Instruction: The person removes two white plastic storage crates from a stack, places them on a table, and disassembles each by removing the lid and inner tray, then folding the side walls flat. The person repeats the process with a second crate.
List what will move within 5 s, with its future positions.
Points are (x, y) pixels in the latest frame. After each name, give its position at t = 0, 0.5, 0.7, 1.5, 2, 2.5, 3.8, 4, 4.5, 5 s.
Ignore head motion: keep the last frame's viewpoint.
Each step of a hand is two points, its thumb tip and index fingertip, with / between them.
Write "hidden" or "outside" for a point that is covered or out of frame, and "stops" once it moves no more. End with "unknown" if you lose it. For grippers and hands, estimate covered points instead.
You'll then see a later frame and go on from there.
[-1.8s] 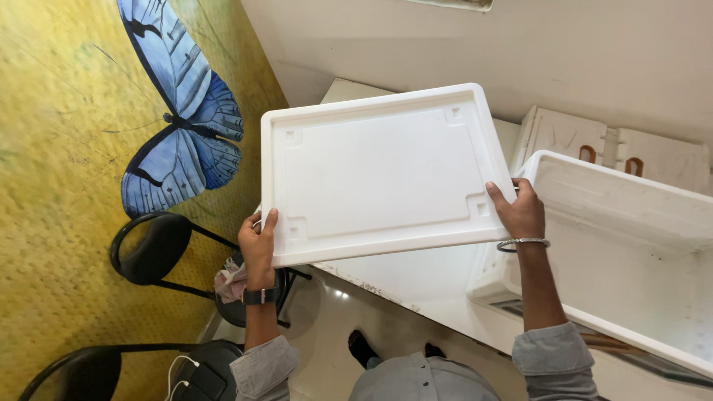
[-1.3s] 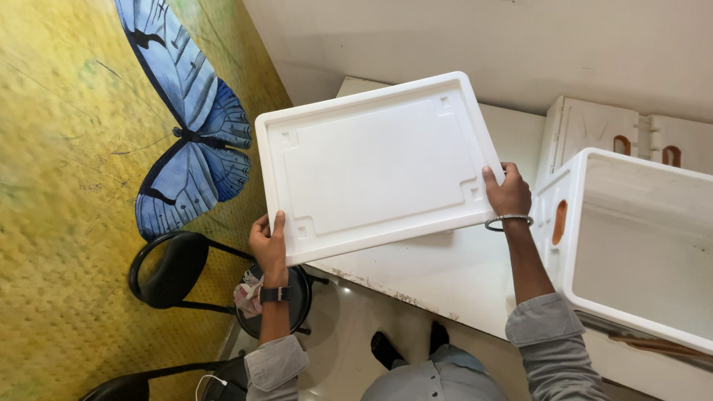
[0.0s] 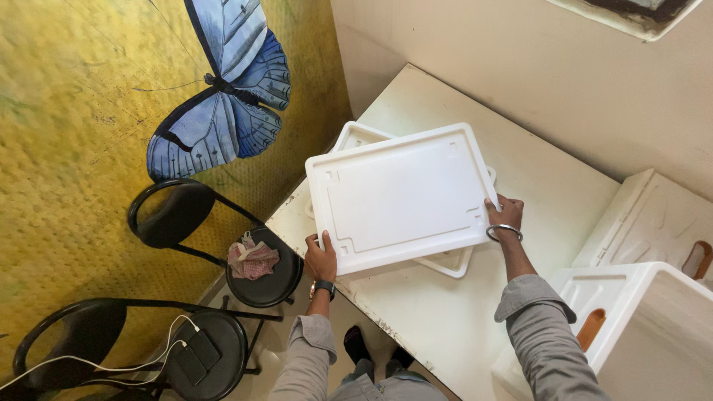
white rectangular crate rim frame: (664, 343) (664, 343) (664, 343) (664, 343) (664, 343) (664, 343) (664, 343) (664, 343) (623, 376) (615, 357)
left hand: (324, 233)/(318, 239) (326, 231)/(317, 237) (326, 231)/(317, 236) (319, 203)/(321, 190) (332, 214)/(341, 197) (392, 257)/(405, 237) outside/(591, 379) outside/(593, 371) outside/(603, 372) outside
right hand: (484, 198)/(495, 192) (480, 202)/(493, 192) (483, 204)/(494, 192) (491, 210)/(490, 206) (532, 283)/(509, 257) (621, 392)/(579, 328) outside outside outside outside

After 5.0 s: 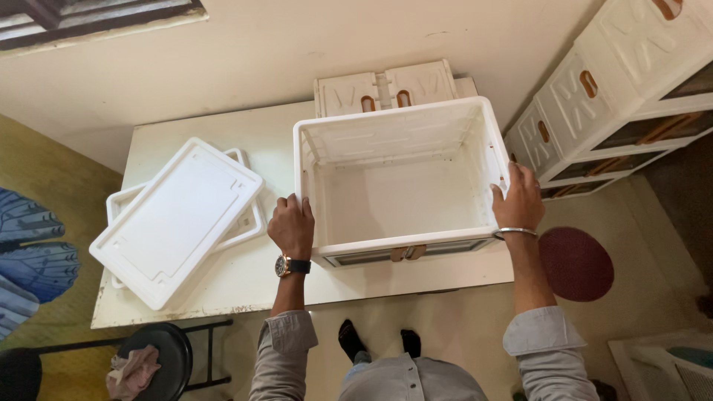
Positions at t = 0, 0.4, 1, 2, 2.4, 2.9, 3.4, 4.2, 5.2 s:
white rectangular crate rim frame: (401, 173) (399, 176) (397, 175) (405, 166) (402, 163) (403, 164) (399, 166) (400, 161) (401, 156)
left hand: (306, 198)/(294, 198) (305, 199)/(296, 204) (304, 197)/(293, 197) (306, 198)/(295, 198) (303, 194)/(292, 193) stops
right hand: (492, 188)/(510, 166) (499, 187)/(510, 183) (503, 188)/(511, 187) (510, 181)/(522, 177) (510, 181)/(523, 176) (510, 186)/(523, 174) (506, 186)/(518, 173) (505, 180)/(518, 173) (504, 178)/(517, 170)

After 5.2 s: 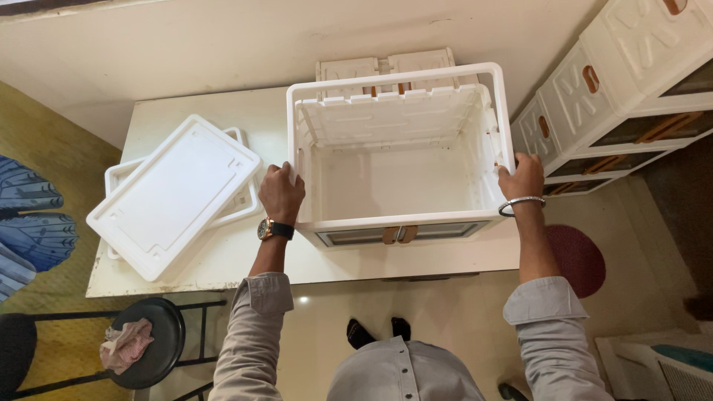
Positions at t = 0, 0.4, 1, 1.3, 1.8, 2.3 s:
white rectangular crate rim frame: (399, 146) (400, 147) (401, 147) (397, 147) (358, 159) (299, 177)
left hand: (298, 177)/(289, 171) (299, 177)/(290, 173) (298, 172)/(286, 161) (294, 184)/(284, 168) (255, 217)/(242, 202) (198, 247)/(179, 233)
right hand: (500, 168)/(513, 161) (498, 168)/(507, 160) (497, 163)/(509, 152) (500, 158)/(497, 153) (466, 156)/(464, 141) (409, 160)/(407, 146)

